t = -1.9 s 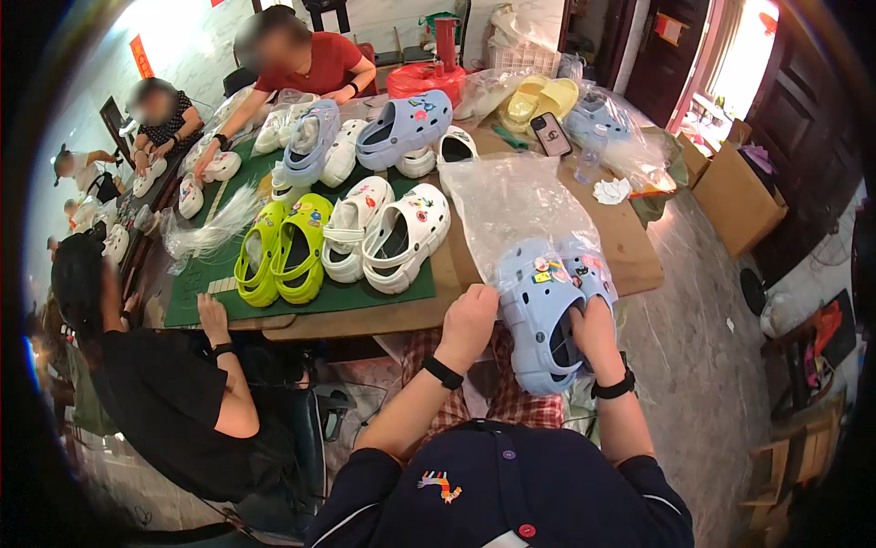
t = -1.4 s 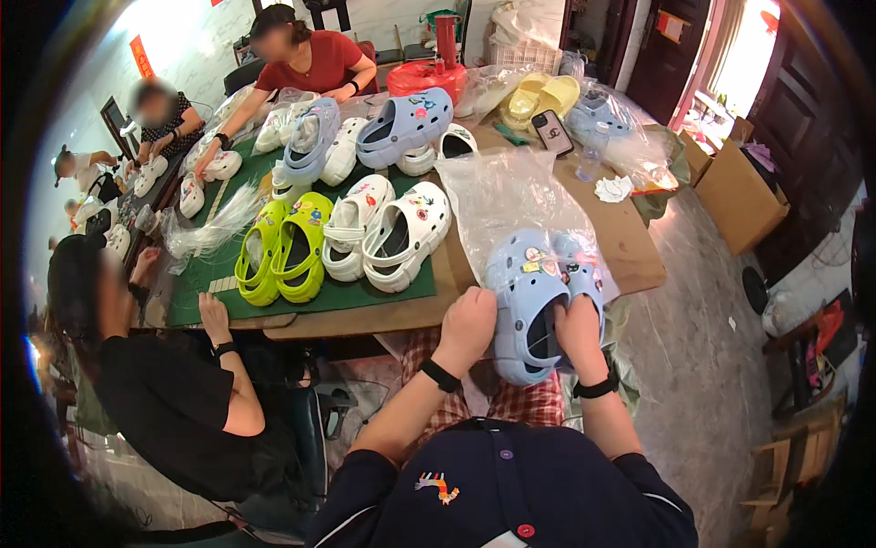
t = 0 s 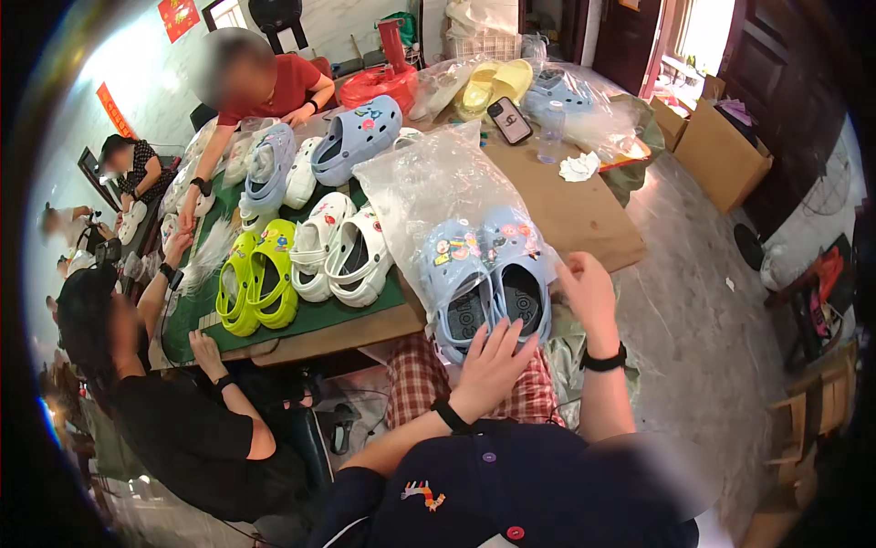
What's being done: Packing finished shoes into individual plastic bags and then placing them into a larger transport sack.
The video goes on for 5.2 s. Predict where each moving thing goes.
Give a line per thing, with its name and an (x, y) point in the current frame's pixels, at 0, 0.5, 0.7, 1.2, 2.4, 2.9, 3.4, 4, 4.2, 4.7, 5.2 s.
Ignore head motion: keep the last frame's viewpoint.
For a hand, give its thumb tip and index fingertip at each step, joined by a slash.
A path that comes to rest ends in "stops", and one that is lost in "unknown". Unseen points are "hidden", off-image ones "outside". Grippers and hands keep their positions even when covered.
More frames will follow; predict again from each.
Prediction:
pair of light blue clogs with charms: (487, 281) (465, 261) (480, 264) (483, 255) (483, 255) (494, 237) (491, 236) (496, 236) (494, 238) stops
clear plastic bag: (449, 219) (471, 229) (484, 232) (485, 236) (486, 253) (498, 265) (497, 261) (500, 255) (499, 261) (499, 265) (488, 256)
left hand: (519, 360)/(531, 338) (510, 309)/(515, 272) (523, 328)/(529, 292) (423, 308)/(413, 297) (521, 331)/(515, 326) (531, 321)/(533, 310) (474, 296)/(470, 272) (472, 330)/(477, 305) (439, 342)/(443, 315) (439, 337)/(406, 303) (488, 293)/(442, 263)
right hand: (556, 268)/(568, 260) (545, 316)/(551, 321) (547, 324)/(550, 332) (471, 371)/(471, 363) (522, 330)/(511, 338) (529, 361)/(527, 364) (488, 324)/(488, 309) (477, 304)/(478, 282) (480, 303)/(484, 282) (514, 346)/(513, 320) (525, 263)/(562, 252)

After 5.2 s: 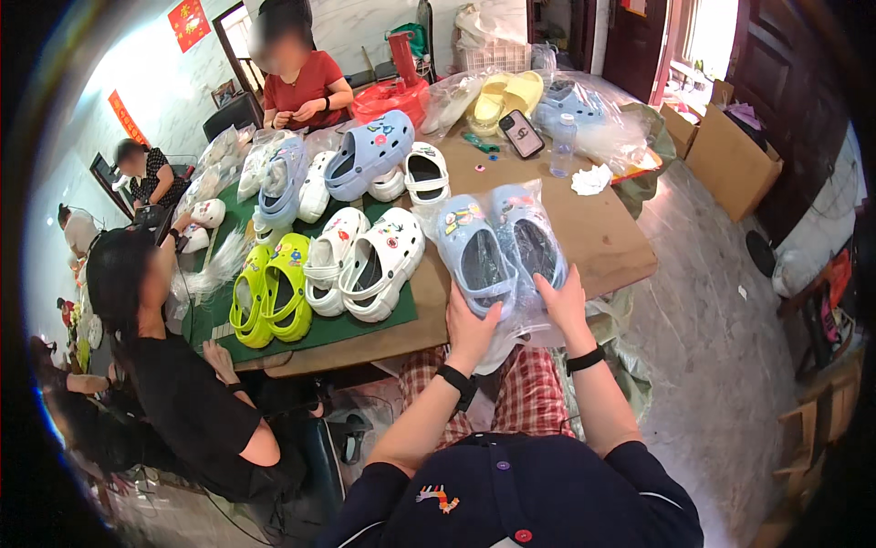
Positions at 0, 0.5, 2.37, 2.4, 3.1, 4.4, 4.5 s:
pair of light blue clogs with charms: (501, 249) (513, 262) (608, 342) (608, 342) (608, 342) hidden hidden
clear plastic bag: (501, 269) (512, 277) (608, 343) (608, 343) (608, 343) hidden hidden
pair of white clogs with charms: (361, 263) (361, 263) (361, 263) (361, 263) (361, 263) (543, 250) (554, 255)
green woven sack: (613, 363) (613, 363) (597, 358) (604, 360) (601, 359) (584, 376) (584, 376)
left hand: (501, 305)/(455, 276) (501, 340)/(461, 298) (545, 330)/(546, 333) (543, 333)/(544, 336) (523, 361)/(525, 339) (521, 317)/(529, 290) (539, 319)/(545, 289)
right hand: (538, 275)/(575, 263) (551, 319)/(574, 296) (571, 409)/(573, 414) (565, 416)/(567, 419) (575, 382)/(580, 373) (580, 277)/(597, 278) (590, 278)/(605, 277)

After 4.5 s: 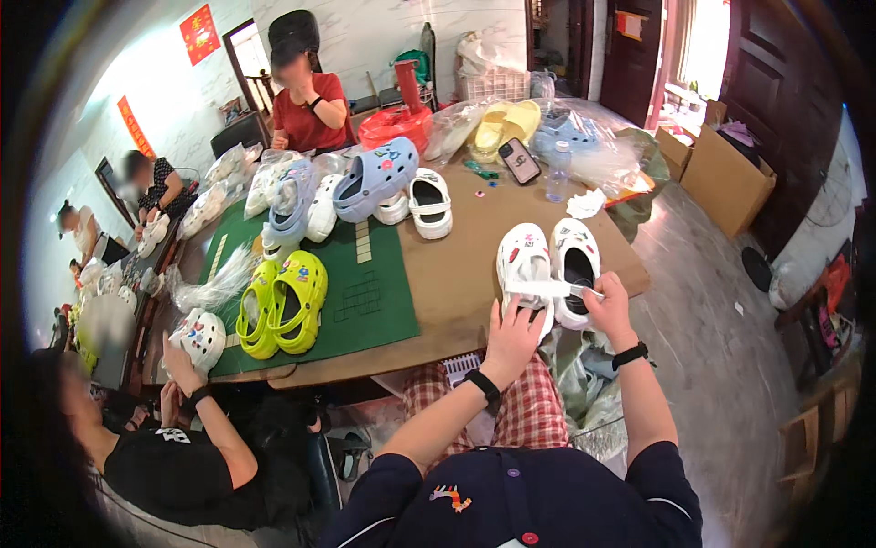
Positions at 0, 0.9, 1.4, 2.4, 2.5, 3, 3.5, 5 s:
pair of white clogs with charms: (549, 277) (544, 275) (541, 275) (524, 278) (524, 278) (524, 278) (524, 278) (547, 278)
clear plastic bag: (527, 275) (533, 285) (543, 286) (463, 325) (467, 313) (453, 339) (431, 301) (435, 307)
left hand: (536, 338)/(541, 310) (538, 341)/(526, 313) (538, 337)/(525, 308) (345, 328)/(396, 308) (353, 335)/(403, 309) (384, 347)/(356, 324) (425, 391)/(405, 356) (436, 366)/(443, 341)
right hand: (584, 299)/(598, 297) (543, 273)/(543, 276) (576, 264)/(566, 255) (557, 303)/(551, 282) (562, 304)/(556, 286) (547, 319)/(538, 301) (510, 235)/(519, 215) (551, 269)/(567, 271)

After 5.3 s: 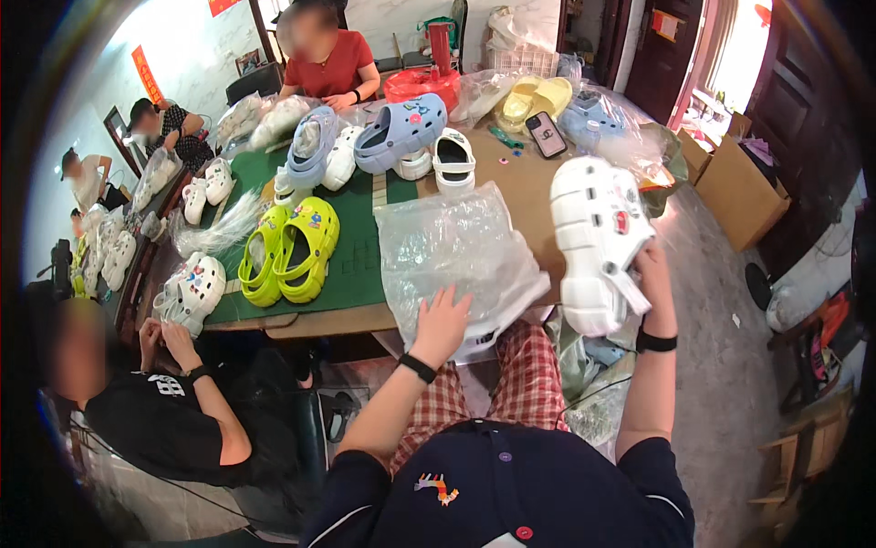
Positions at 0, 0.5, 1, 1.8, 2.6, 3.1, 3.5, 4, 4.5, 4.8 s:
pair of white clogs with charms: (600, 244) (537, 344) (521, 328) (500, 316) (479, 294) (479, 283) (486, 287) (473, 270) (488, 270) (483, 268)
clear plastic bag: (457, 269) (465, 251) (461, 249) (459, 246) (436, 253) (444, 241) (440, 237) (466, 231) (488, 230) (480, 236)
left hand: (463, 318)/(469, 294) (483, 285)/(487, 275) (472, 291)/(479, 269) (436, 313)/(428, 303) (438, 338)/(433, 308) (500, 361)/(499, 338) (500, 360)/(501, 335) (504, 328)/(489, 315) (437, 313)/(428, 310) (415, 296)/(409, 281)
right hand: (630, 250)/(623, 249) (564, 331)/(547, 318) (546, 315)/(554, 313) (529, 308)/(533, 306) (498, 293)/(510, 284) (480, 308)/(498, 303) (529, 262)/(535, 260) (537, 306)/(545, 308) (535, 337)/(542, 322) (452, 363)/(451, 331)

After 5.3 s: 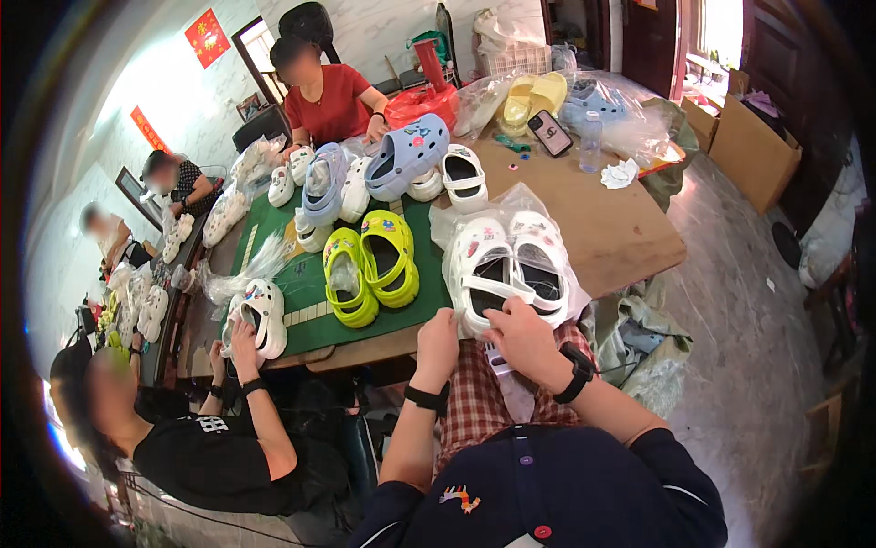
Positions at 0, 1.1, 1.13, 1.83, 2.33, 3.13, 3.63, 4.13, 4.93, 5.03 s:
pair of white clogs with charms: (506, 273) (511, 280) (511, 280) (506, 263) (507, 274) (507, 274) (507, 274) (500, 268) (497, 260) (499, 255)
clear plastic bag: (504, 247) (506, 256) (507, 256) (502, 254) (505, 258) (505, 258) (501, 267) (506, 279) (508, 273) (510, 273)
left hand: (456, 319)/(453, 315) (447, 295)/(442, 292) (447, 294)/(442, 291) (449, 321)/(444, 319) (528, 357)/(526, 351) (559, 358)/(561, 344) (552, 343)/(551, 325) (559, 325)/(557, 299) (478, 354)/(460, 332) (487, 362)/(476, 339)
right hand: (488, 335)/(490, 318) (496, 352)/(492, 338) (496, 352)/(492, 338) (495, 325)/(493, 305) (532, 330)/(527, 335) (538, 350)/(529, 348) (547, 347)/(547, 336) (563, 347)/(562, 336) (503, 349)/(495, 323) (500, 335)/(492, 304)

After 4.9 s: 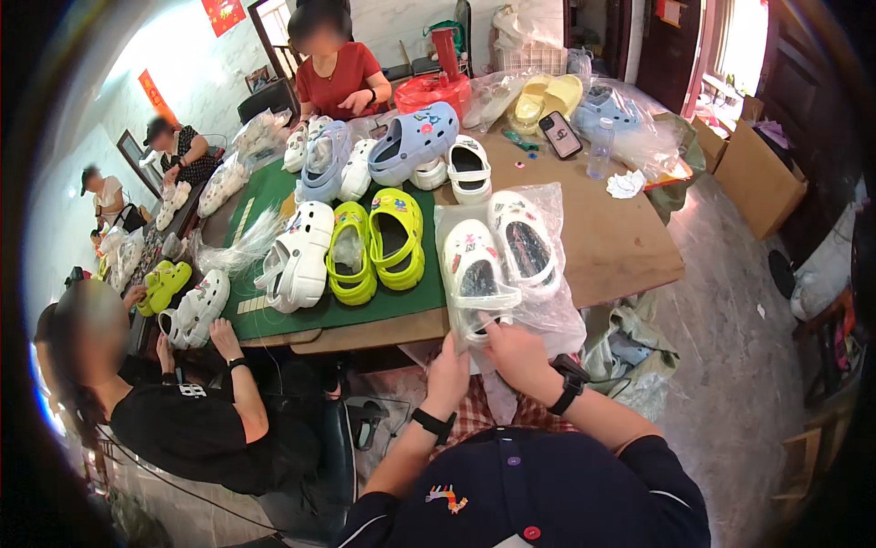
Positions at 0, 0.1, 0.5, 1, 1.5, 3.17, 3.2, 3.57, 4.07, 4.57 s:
pair of white clogs with charms: (501, 260) (504, 255) (508, 262) (508, 262) (552, 276) (647, 355) (650, 357) (626, 349) (647, 369) (638, 383)
clear plastic bag: (506, 271) (509, 272) (508, 281) (521, 303) (517, 299) (634, 366) (637, 368) (616, 365) (634, 377) (628, 391)
left hand: (465, 349)/(450, 325) (474, 358)/(465, 333) (463, 365)/(442, 331) (468, 378)/(479, 354) (460, 334)/(450, 318) (565, 363)/(560, 367) (567, 362)/(561, 366) (559, 366)/(556, 372) (579, 377)/(578, 382) (573, 363)/(575, 363)
right hand: (492, 347)/(486, 319) (490, 332)/(485, 300) (505, 354)/(505, 329) (596, 343)/(592, 328) (529, 311)/(550, 288) (611, 401)/(597, 392) (612, 402)/(598, 393) (595, 405)/(582, 399) (626, 415)/(619, 404) (617, 421)/(629, 424)

